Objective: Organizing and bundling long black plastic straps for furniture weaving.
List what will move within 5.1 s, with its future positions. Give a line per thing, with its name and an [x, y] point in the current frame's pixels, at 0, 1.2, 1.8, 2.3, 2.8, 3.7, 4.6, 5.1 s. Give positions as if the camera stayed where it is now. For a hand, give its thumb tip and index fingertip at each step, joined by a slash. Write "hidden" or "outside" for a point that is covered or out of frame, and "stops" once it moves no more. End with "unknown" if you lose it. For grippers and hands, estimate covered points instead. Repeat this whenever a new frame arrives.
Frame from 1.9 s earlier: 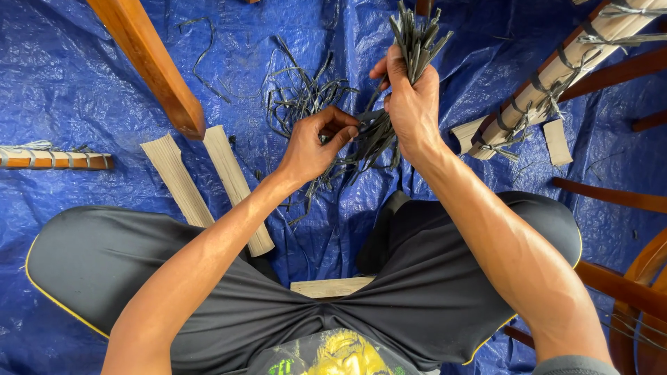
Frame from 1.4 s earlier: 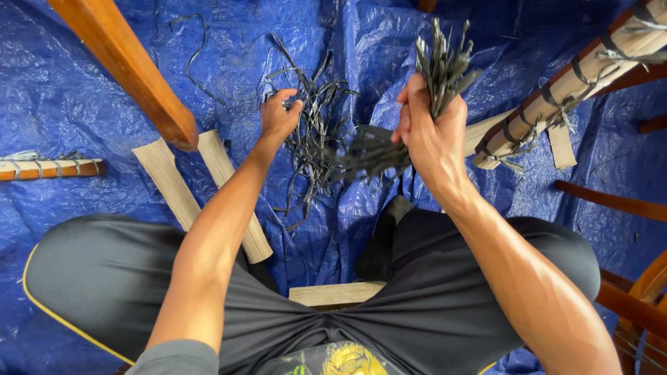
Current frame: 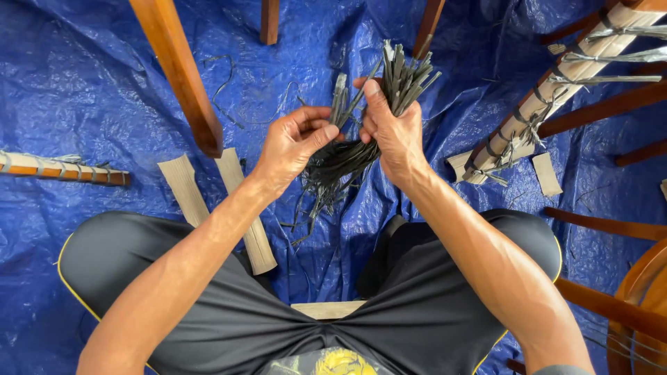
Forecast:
large bundle of black plastic straps: [386, 115] [377, 137] [395, 124] [372, 131] [382, 123] [464, 113] [461, 121] [402, 122]
small bunch of black plastic straps: [336, 120] [317, 133] [304, 121] [331, 124] [351, 131] hidden hidden hidden
small bunch of black plastic straps: hidden hidden hidden hidden hidden hidden [319, 133] [277, 120]
left hand: [332, 131]/[334, 116] [311, 130]/[313, 122] [304, 120]/[310, 117] [329, 128]/[334, 124] [346, 136]/[350, 123] [320, 174]/[310, 156] [318, 126]/[318, 125] [275, 123]/[281, 126]
right hand: [373, 81]/[358, 87] [360, 105]/[344, 106] [384, 96]/[371, 115] [348, 114]/[340, 119] [357, 109]/[348, 123] [473, 64]/[454, 93] [454, 83]/[443, 109] [377, 82]/[394, 110]

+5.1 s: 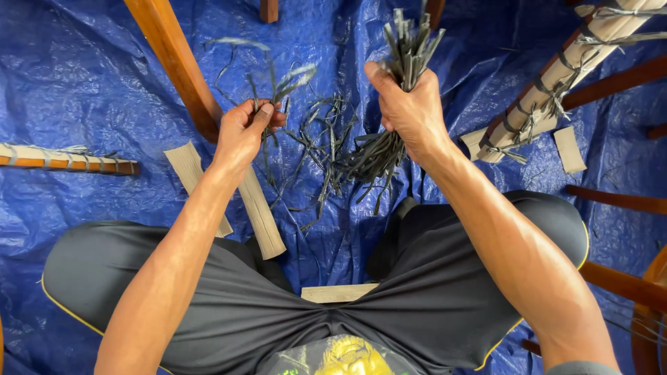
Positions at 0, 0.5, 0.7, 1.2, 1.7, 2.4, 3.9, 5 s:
large bundle of black plastic straps: [400, 104] [383, 114] [387, 112] [385, 103] [395, 98] [379, 104] [351, 111] [357, 115]
small bunch of black plastic straps: [273, 104] [306, 111] [320, 122] [321, 119] [308, 121] [301, 111] [301, 103] [312, 101]
left hand: [271, 108]/[278, 111] [301, 112]/[317, 121] [318, 127]/[329, 138] [324, 123]/[341, 120] [307, 111]/[332, 117] [302, 105]/[322, 113] [313, 98]/[318, 93] [324, 101]/[329, 99]
right hand: [372, 62]/[391, 91] [368, 73]/[350, 92] [376, 66]/[358, 79] [368, 69]/[356, 91] [382, 61]/[366, 78] [359, 81]/[345, 89] [330, 111]/[325, 113] [330, 116]/[326, 124]

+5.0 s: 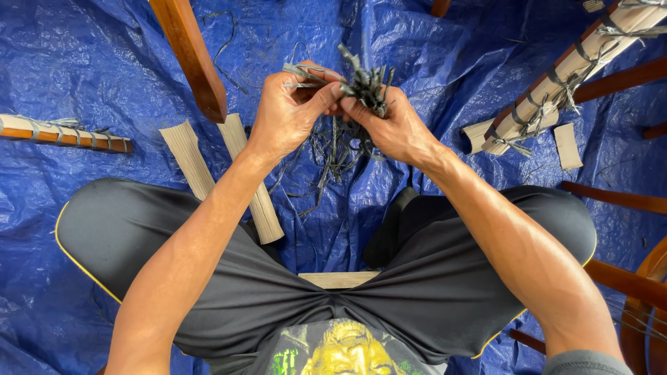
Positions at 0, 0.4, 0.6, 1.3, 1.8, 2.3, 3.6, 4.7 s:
large bundle of black plastic straps: [369, 102] [405, 108] [418, 103] [406, 110] [441, 80] [484, 78] [434, 90] [443, 89]
black plastic strap: hidden hidden hidden [363, 94] [384, 130] hidden hidden hidden
small bunch of black plastic straps: hidden hidden hidden hidden hidden [335, 157] [315, 92] [367, 134]
left hand: [337, 86]/[342, 84] [327, 117]/[321, 113] [318, 160]/[310, 144] [360, 105]/[363, 96] [377, 134]/[384, 126] [345, 155]/[348, 152] [321, 90]/[325, 81] [358, 138]/[365, 136]
right hand: [343, 102]/[337, 110] [385, 71]/[378, 92] [395, 72]/[392, 95] [392, 70]/[384, 97] [444, 40]/[424, 45] [501, 24]/[492, 38] [414, 63]/[409, 85] [453, 39]/[430, 44]

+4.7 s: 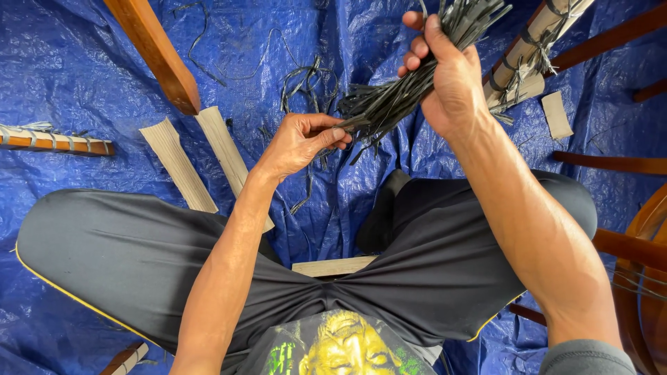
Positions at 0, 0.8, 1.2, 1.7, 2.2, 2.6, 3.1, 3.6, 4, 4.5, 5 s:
large bundle of black plastic straps: [425, 73] [399, 79] [368, 100] [375, 94] [373, 102] [394, 98] [438, 91] [432, 89] [416, 88] [405, 89] [397, 84]
small bunch of black plastic straps: [349, 125] [311, 75] [315, 67] [329, 91] [331, 75] hidden hidden hidden hidden hidden hidden
black plastic strap: hidden hidden hidden hidden hidden hidden hidden hidden [256, 131] [259, 130] [285, 91]
left hand: [341, 129]/[349, 127] [333, 83]/[334, 65] [336, 77]/[341, 69] [344, 100]/[338, 98] [342, 83]/[333, 72] [341, 81]/[341, 67] [365, 193]/[364, 179] [280, 145]/[273, 146] [258, 134]/[255, 134] [262, 131]/[257, 132] [288, 92]/[279, 90]
right hand: [433, 17]/[409, 24] [379, 48]/[369, 73] [345, 94]/[350, 114] [356, 80]/[346, 83] [356, 81]/[354, 103] [370, 77]/[368, 99] [418, 53]/[408, 75] [412, 53]/[405, 74] [396, 59]/[391, 79] [385, 68]/[382, 88] [379, 65]/[377, 84]

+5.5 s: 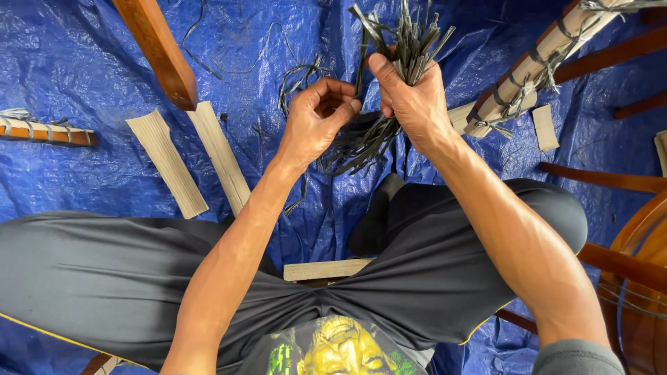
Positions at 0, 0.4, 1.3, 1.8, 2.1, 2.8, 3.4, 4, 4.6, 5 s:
large bundle of black plastic straps: [401, 92] [399, 101] [384, 100] [380, 99] [394, 98] [435, 90] [405, 116] [420, 91] [462, 85] [507, 115]
black plastic strap: [359, 92] [364, 110] [350, 96] hidden hidden hidden hidden hidden hidden hidden
black plastic strap: hidden hidden hidden hidden hidden [307, 171] [302, 90] [370, 152] hidden hidden
left hand: [357, 105]/[354, 95] [362, 122]/[360, 114] [343, 97]/[345, 91] [353, 88]/[350, 81] [371, 83]/[373, 62] [320, 195]/[310, 188] [301, 86]/[300, 70] [362, 159]/[367, 151] [348, 172]/[354, 168] [309, 141]/[312, 132]
right hand: [377, 54]/[370, 66] [371, 72]/[374, 85] [360, 82]/[358, 95] [361, 79]/[356, 92] [377, 74]/[370, 96] [446, 33]/[431, 50] [392, 64]/[397, 96] [417, 51]/[399, 62] [485, 28]/[464, 47] [526, 63]/[503, 93]

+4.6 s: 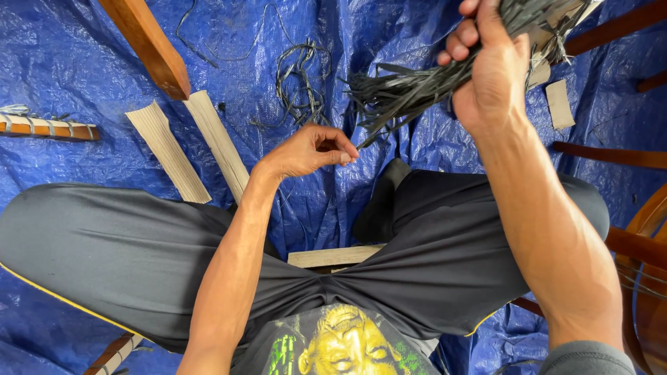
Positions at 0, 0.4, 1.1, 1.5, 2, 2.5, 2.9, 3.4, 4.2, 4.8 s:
large bundle of black plastic straps: [469, 63] [517, 93] [503, 85] [460, 90] [425, 95] [466, 101] [464, 104] [426, 110] [448, 94] [445, 104]
black plastic strap: hidden hidden [319, 113] [315, 68] [381, 113] hidden hidden hidden hidden hidden
black plastic strap: hidden hidden hidden hidden hidden hidden [324, 137] [333, 108] hidden hidden
left hand: [348, 159]/[355, 155] [310, 127]/[314, 118] [315, 113]/[316, 105] [309, 71]/[309, 59] [370, 120]/[373, 122] [342, 121]/[344, 118] [333, 120]/[324, 107] [336, 107]/[340, 108] [359, 138]/[359, 132] [312, 148]/[302, 121]
right hand: outside/[471, 20] [539, 34]/[513, 69] [502, 36]/[481, 71] [447, 41]/[459, 77] [415, 57]/[391, 63] [459, 67]/[433, 83] [458, 68]/[435, 92] [412, 72]/[416, 95] [442, 60]/[435, 81] [438, 64]/[432, 97]

